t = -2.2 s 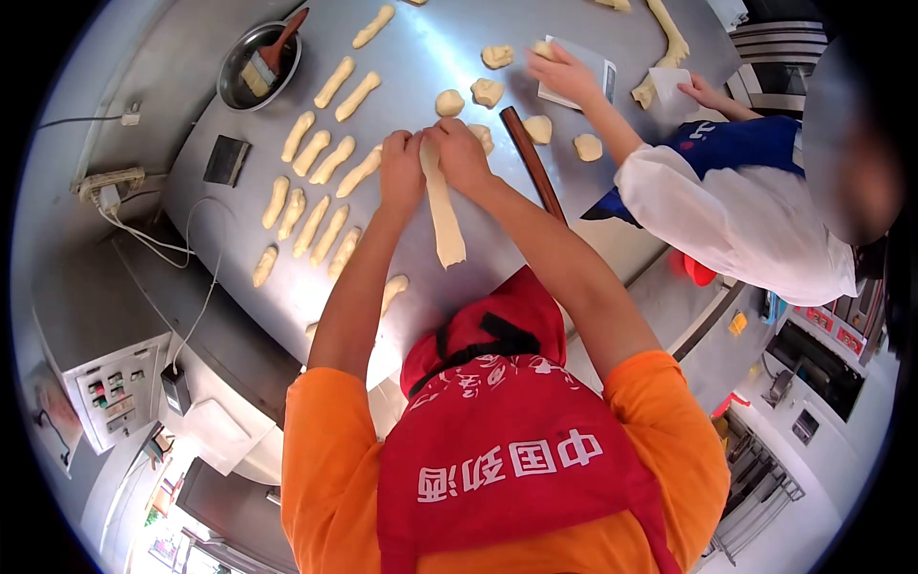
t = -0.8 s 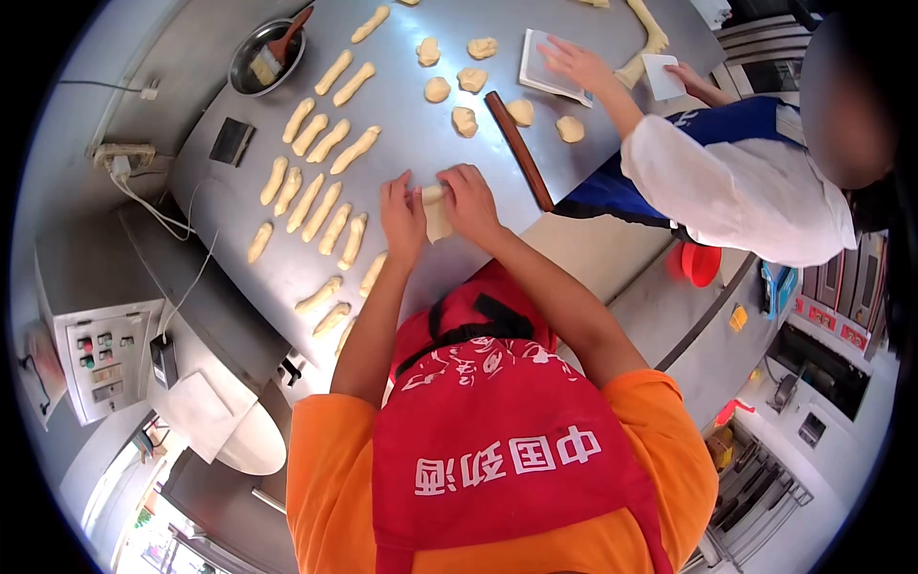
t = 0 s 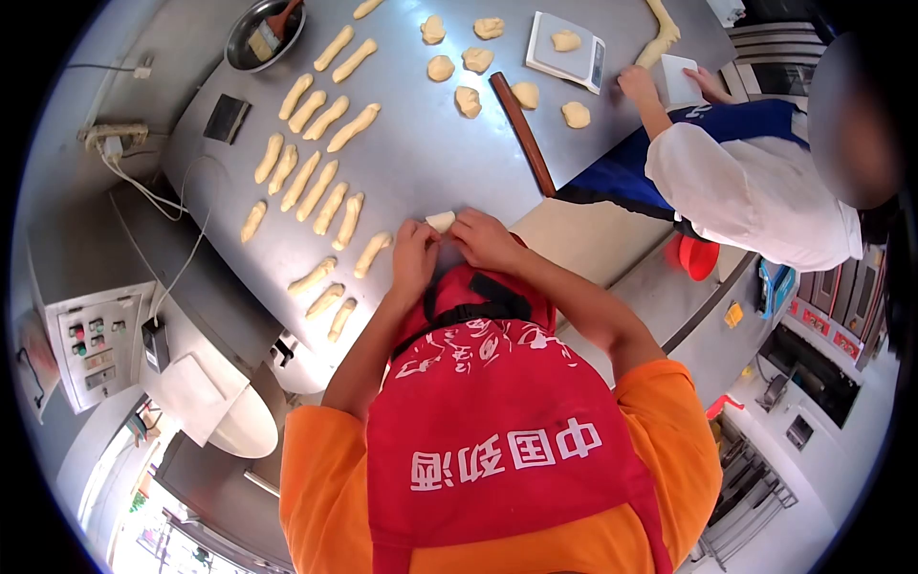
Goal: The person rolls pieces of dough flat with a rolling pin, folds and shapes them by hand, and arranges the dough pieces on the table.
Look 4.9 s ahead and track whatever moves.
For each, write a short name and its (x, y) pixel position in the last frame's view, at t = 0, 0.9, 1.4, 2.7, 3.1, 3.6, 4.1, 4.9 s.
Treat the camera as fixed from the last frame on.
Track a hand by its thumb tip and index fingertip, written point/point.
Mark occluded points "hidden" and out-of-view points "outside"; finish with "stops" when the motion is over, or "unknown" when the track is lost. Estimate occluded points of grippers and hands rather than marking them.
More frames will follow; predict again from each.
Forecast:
flattened, rolled-up dough piece: (440, 221) outside outside stops
pale dough piece: (440, 67) (440, 67) (436, 69) (419, 123) (427, 194) (413, 129) (438, 174) (292, 261)
left hand: (435, 237)/(431, 232) (375, 204)/(372, 205) (381, 198)/(379, 199) (444, 73)/(396, 45) (475, 217)/(437, 178) (449, 88)/(411, 55) (450, 185)/(436, 172) (301, 267)/(283, 245)
right hand: (452, 241)/(457, 236) outside (427, 76)/(427, 58) (511, 160)/(524, 151) stops

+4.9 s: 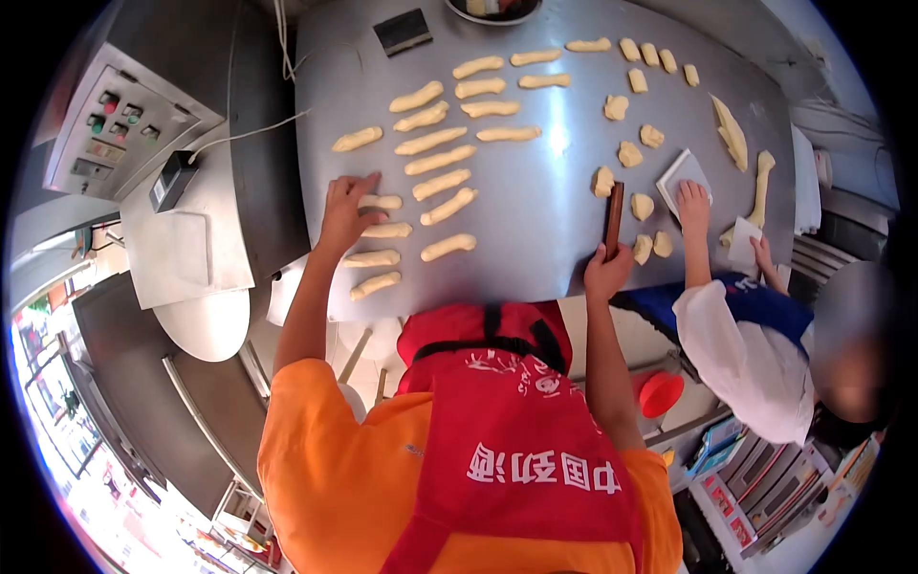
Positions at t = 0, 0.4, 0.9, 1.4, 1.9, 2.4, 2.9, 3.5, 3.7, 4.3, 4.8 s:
wooden rolling pin: (612, 235) (612, 234) (611, 233) (612, 233) (621, 238) (552, 211) (535, 200) (541, 202) (538, 200) stops
pale dough piece: (604, 181) (604, 181) (604, 181) (604, 181) (604, 181) (604, 181) (597, 218) (607, 197) (587, 226) (586, 182) (568, 219)
left hand: (378, 213)/(378, 183) (357, 218)/(355, 191) (364, 240)/(362, 224) (355, 238)/(352, 218) (344, 234)/(325, 213) (563, 227)/(565, 201) (544, 227)/(561, 193) (549, 229)/(562, 186) (533, 230)/(549, 197) (535, 222)/(546, 190) (544, 227)/(545, 192)
right hand: (601, 246)/(615, 245) (601, 246)/(615, 245) (601, 245)/(615, 246) (601, 246)/(615, 246) (611, 251)/(621, 252) (590, 206)/(608, 208) (591, 243)/(598, 225) (606, 189)/(607, 195) (581, 231)/(585, 222) (565, 150)/(589, 125) (561, 229)/(564, 218)

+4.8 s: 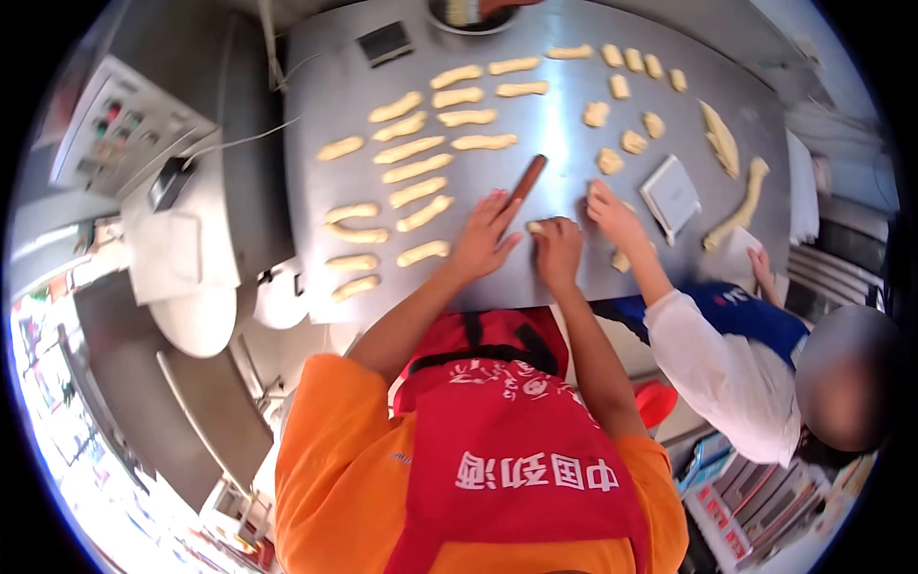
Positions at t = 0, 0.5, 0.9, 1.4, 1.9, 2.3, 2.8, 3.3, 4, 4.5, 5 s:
wooden rolling pin: (512, 202) (509, 214) (509, 214) (509, 214) (509, 214) (509, 214) (509, 214) (513, 210) (493, 256) (488, 260) (487, 252)
pale dough piece: (545, 227) (460, 225) (349, 186) stops
pale dough piece: (621, 261) (621, 261) (621, 261) (621, 261) (621, 261) (621, 261) (621, 261) (624, 248) (548, 261) (551, 246) (544, 224)
left hand: (517, 234)/(517, 199) (455, 238)/(460, 220) (349, 194)/(354, 177) (339, 160)/(337, 141) (341, 152)/(350, 139) (334, 151)/(344, 137) (319, 172)/(324, 155) (511, 248)/(509, 217) (502, 281)/(485, 261) (502, 280)/(482, 265) (500, 274)/(465, 260)
right hand: (537, 237)/(540, 225) (518, 223)/(502, 207) (506, 228)/(498, 217) (509, 242)/(505, 232) (523, 255)/(519, 247) (521, 258)/(516, 250) (522, 264)/(518, 257) (614, 241)/(628, 248) (536, 280)/(549, 241) (514, 266)/(517, 230) (541, 231)/(539, 227)

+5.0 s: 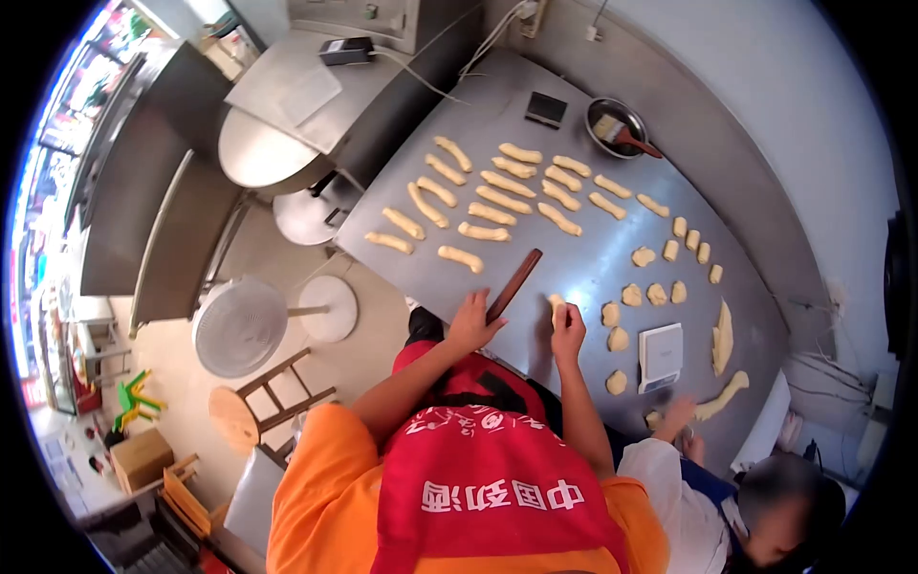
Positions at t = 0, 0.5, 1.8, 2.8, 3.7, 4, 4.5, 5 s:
wooden rolling pin: (508, 293) (485, 281) (502, 302) (503, 298) (491, 295) (494, 293) (503, 302) (462, 302)
pale dough piece: (558, 307) (468, 115) (469, 136) stops
pale dough piece: (610, 313) (610, 313) (563, 353) (549, 338) (603, 259) (594, 362) (590, 369) (541, 351)
left hand: (503, 317)/(486, 288) (382, 292)/(383, 286) (497, 327)/(519, 303) (494, 331)/(514, 303) (505, 315)/(519, 293) (503, 317)/(520, 297) (503, 316)/(516, 289) (457, 312)/(455, 298)
right hand: (555, 308)/(554, 305) (469, 129)/(468, 107) (553, 353)/(563, 338) (542, 344)/(554, 333) (591, 230)/(619, 213) (594, 347)/(617, 339) (583, 361)/(603, 365) (526, 343)/(553, 327)

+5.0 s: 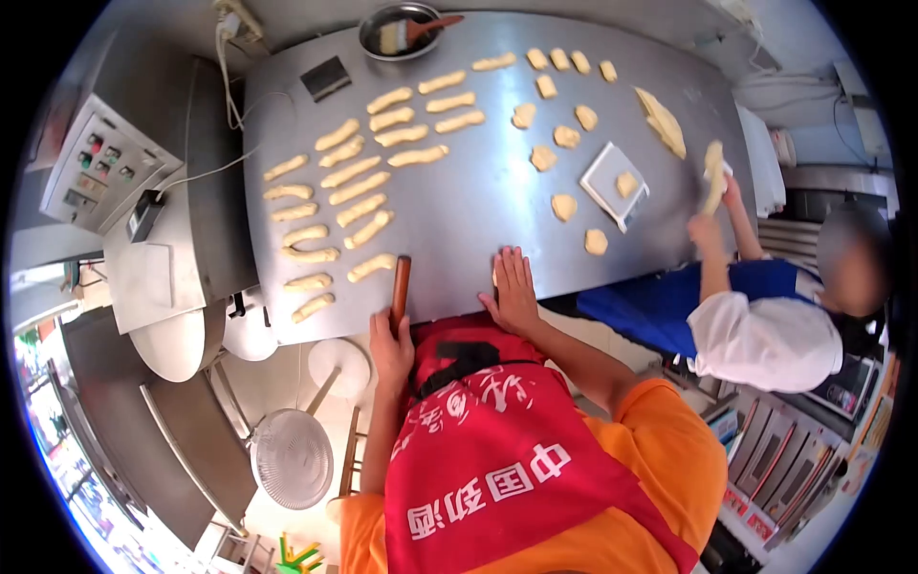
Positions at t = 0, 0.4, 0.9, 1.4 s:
wooden rolling pin: (397, 311) (378, 320) (416, 287) (421, 264)
pale dough piece: (503, 277) (489, 205) (493, 261) (490, 75)
left hand: (404, 318)/(391, 309) (385, 331)/(372, 322) (423, 296)/(412, 281) (428, 273)/(416, 258)
right hand: (484, 284)/(494, 251) (456, 167)/(480, 134) (496, 265)/(493, 248) (496, 79)/(490, 66)

